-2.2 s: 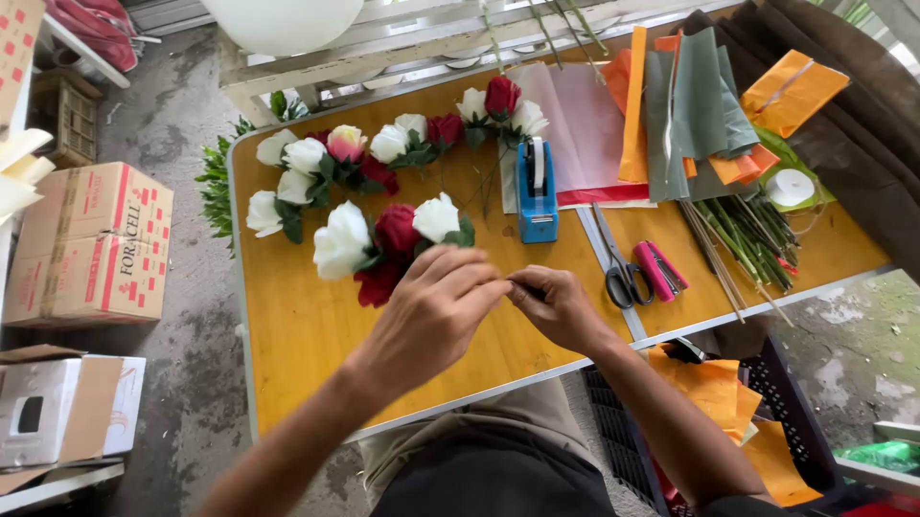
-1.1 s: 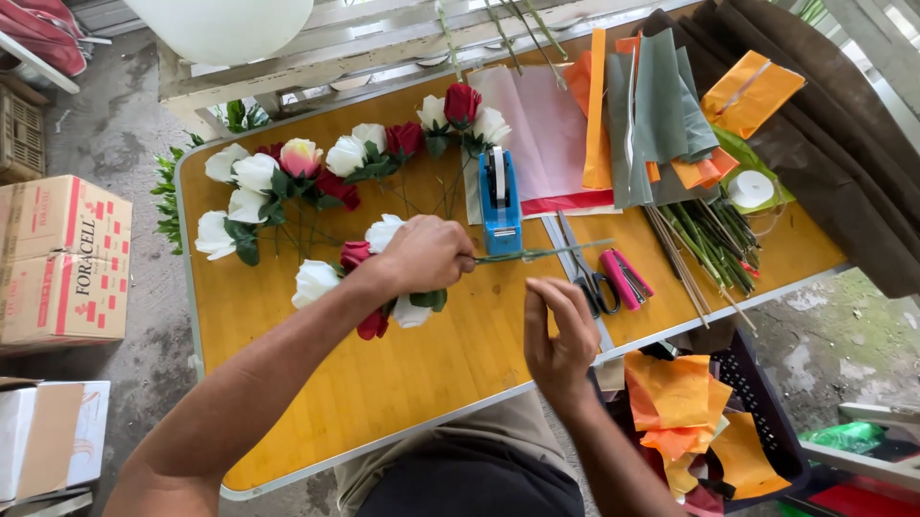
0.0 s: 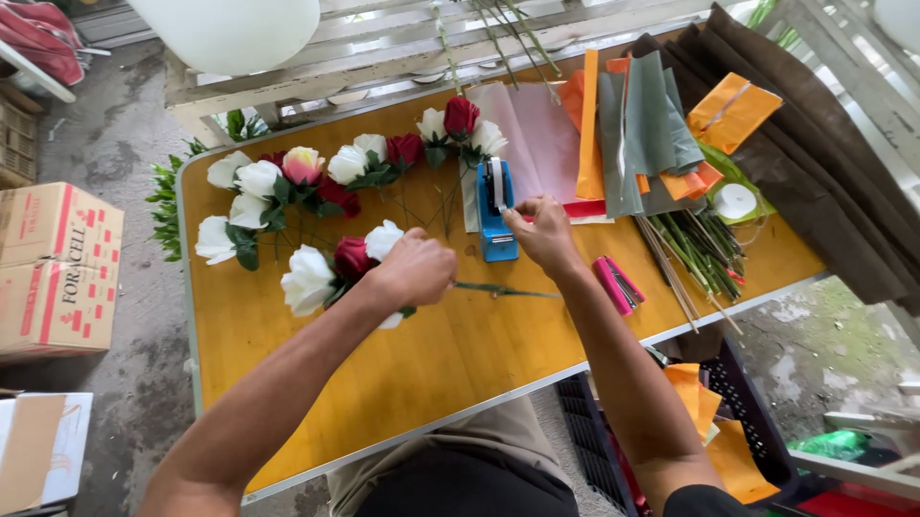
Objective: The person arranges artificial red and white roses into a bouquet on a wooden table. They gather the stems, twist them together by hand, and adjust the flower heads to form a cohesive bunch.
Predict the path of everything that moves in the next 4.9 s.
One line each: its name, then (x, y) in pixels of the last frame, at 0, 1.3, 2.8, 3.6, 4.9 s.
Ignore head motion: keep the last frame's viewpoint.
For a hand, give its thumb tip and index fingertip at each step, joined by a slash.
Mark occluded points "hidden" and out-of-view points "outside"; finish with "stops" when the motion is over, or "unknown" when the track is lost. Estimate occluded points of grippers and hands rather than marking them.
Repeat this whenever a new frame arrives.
bouquet of red and white roses: (354, 273) (403, 266) (404, 250) stops
left hand: (449, 285)/(443, 285) (498, 262)/(495, 270) stops
right hand: (504, 211)/(505, 217) (512, 269)/(505, 279) (555, 279)/(548, 282) (514, 255)/(517, 251) (514, 262)/(546, 232)

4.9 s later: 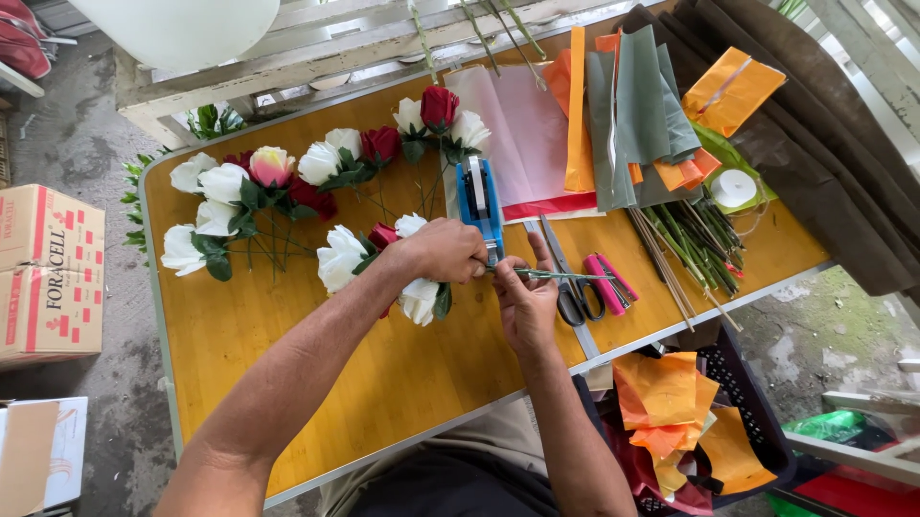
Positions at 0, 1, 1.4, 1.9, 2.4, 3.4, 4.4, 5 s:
bouquet of red and white roses: (385, 263) (379, 277) (380, 272) (379, 263) (376, 264) (278, 304) (246, 319) (275, 286)
left hand: (485, 271)/(480, 279) (480, 278)/(480, 286) (475, 273)/(488, 243) (473, 267)/(489, 245) (473, 271)/(487, 256) (404, 285)/(388, 307) (384, 316)/(386, 321) (375, 389)/(386, 383)
right hand: (502, 269)/(536, 235) (487, 263)/(487, 248) (484, 267)/(483, 256) (489, 263)/(487, 254) (488, 267)/(486, 258) (472, 334)/(473, 318) (414, 307)/(414, 309) (421, 372)/(416, 386)

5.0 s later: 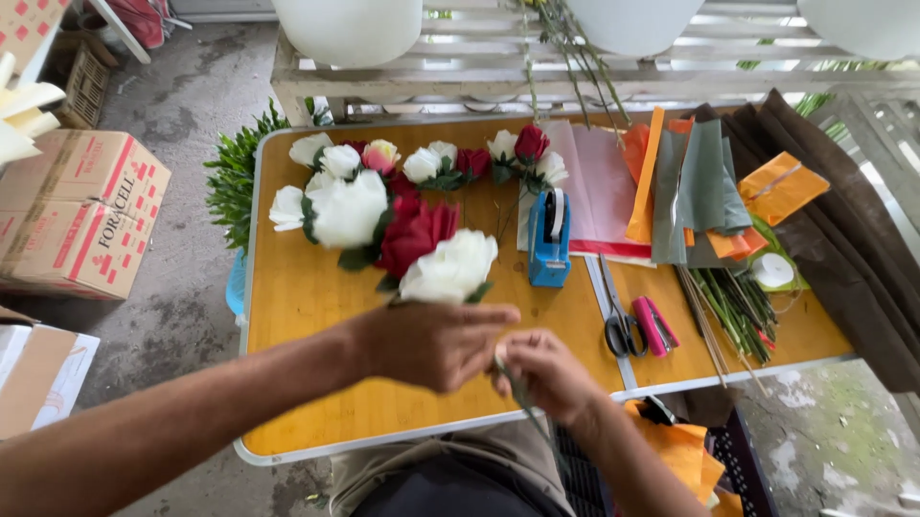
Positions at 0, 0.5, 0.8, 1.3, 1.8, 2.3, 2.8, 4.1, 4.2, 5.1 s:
bouquet of red and white roses: (405, 241) (318, 269) (334, 410) (313, 338) (369, 287) (339, 270) (344, 291) (447, 190) (431, 186) (360, 174)
left hand: (488, 338)/(491, 338) (452, 290)/(464, 299) (460, 325)/(456, 342) (447, 329)/(440, 344) (453, 358)/(418, 377) (424, 319)/(406, 336) (428, 363)/(402, 372) (456, 282)/(458, 298) (445, 279)/(449, 284) (401, 268)/(403, 270)
right hand: (497, 351)/(489, 363) (496, 324)/(473, 343) (515, 326)/(522, 332) (467, 329)/(472, 332) (464, 376)/(460, 393) (441, 337)/(446, 339) (432, 374)/(432, 382) (451, 308)/(442, 326) (447, 308)/(430, 325) (439, 299)/(414, 304)

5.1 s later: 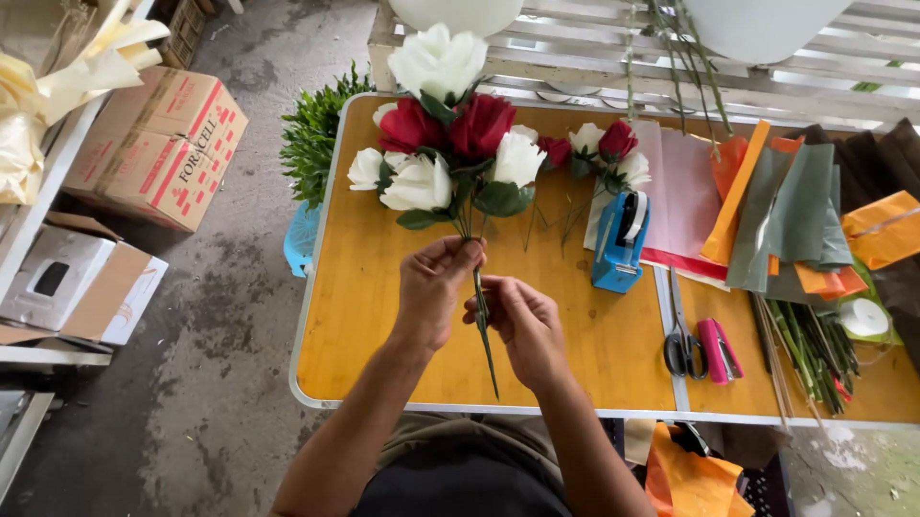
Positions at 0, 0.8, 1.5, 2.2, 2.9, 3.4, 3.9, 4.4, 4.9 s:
bouquet of red and white roses: (453, 144) (356, 158) (363, 142) (401, 144) (386, 150) (394, 150) (397, 152) (381, 160) (386, 161)
left hand: (475, 245)/(476, 247) (448, 257)/(450, 239) (446, 250)/(443, 236) (465, 258)/(457, 241) (462, 260)/(454, 241) (462, 267)/(460, 244) (457, 261)/(456, 243) stops
right hand: (507, 282)/(481, 282) (485, 322)/(494, 319) (474, 323)/(479, 323) (486, 314)/(470, 299) (487, 314)/(483, 302) (500, 314)/(491, 300) (492, 331)/(497, 306) (498, 322)/(498, 312) (496, 330)/(503, 315)

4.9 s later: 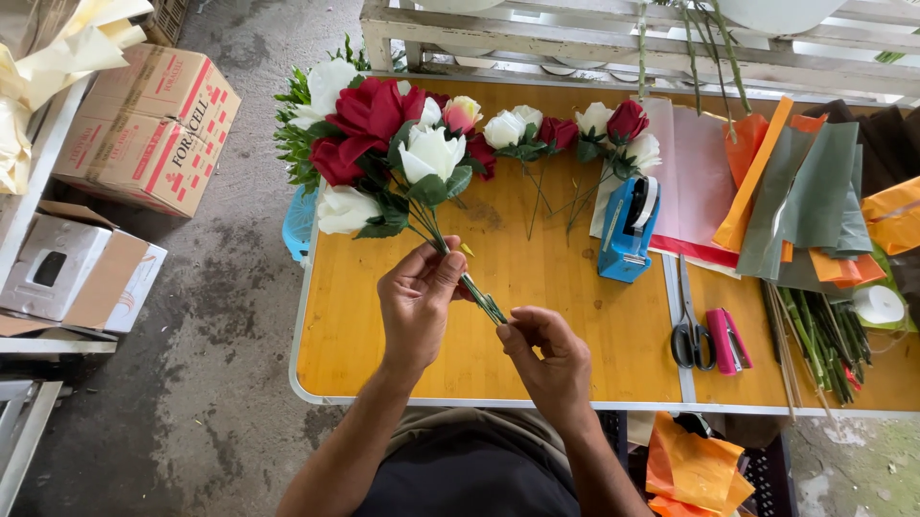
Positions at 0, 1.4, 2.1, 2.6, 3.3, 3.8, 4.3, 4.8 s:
bouquet of red and white roses: (385, 152) (450, 179) (316, 220) (395, 192) (346, 202) (347, 203) (361, 199) (349, 197)
left hand: (458, 259)/(458, 241) (476, 297)/(480, 275) (382, 321)/(388, 303) (421, 303)/(432, 278) (395, 301)/(403, 280) (394, 292)/(401, 274) stops
right hand: (503, 329)/(511, 312) (470, 326)/(469, 313) (477, 331)/(469, 330) (481, 329)/(471, 333) (480, 328)/(472, 335) (478, 323)/(471, 328) (531, 233)/(529, 226) (521, 214)/(521, 206)

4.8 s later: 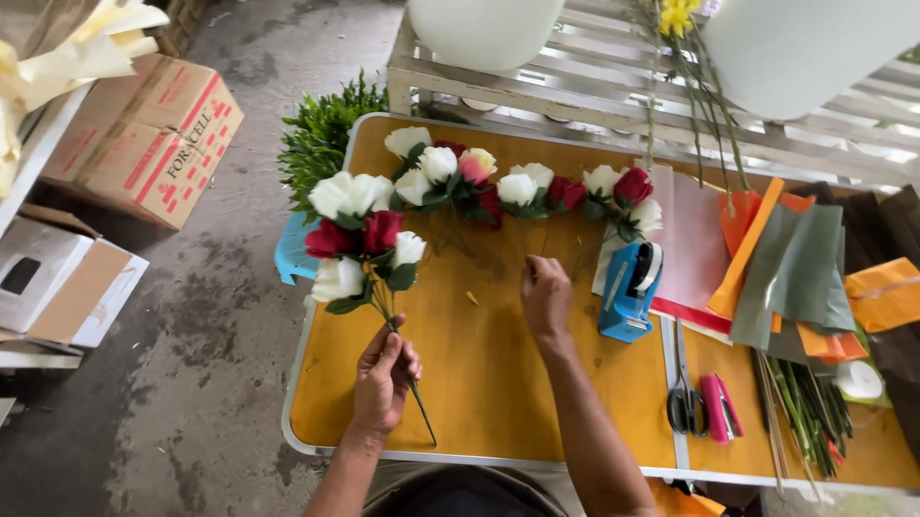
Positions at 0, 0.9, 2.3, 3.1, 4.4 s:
bouquet of red and white roses: (362, 241) (376, 241) (451, 211) (464, 210) (489, 206)
red artificial rose: (565, 194) (614, 205) (475, 286) (477, 284) (481, 276)
left hand: (397, 338)/(405, 318) (409, 342)/(418, 316) (471, 334)/(488, 325) (479, 344)/(503, 342) (492, 337)/(505, 350)
right hand: (526, 266)/(526, 258) (568, 282)/(586, 268) (479, 375)/(482, 363) (483, 373)/(489, 360) (481, 375)/(490, 365)

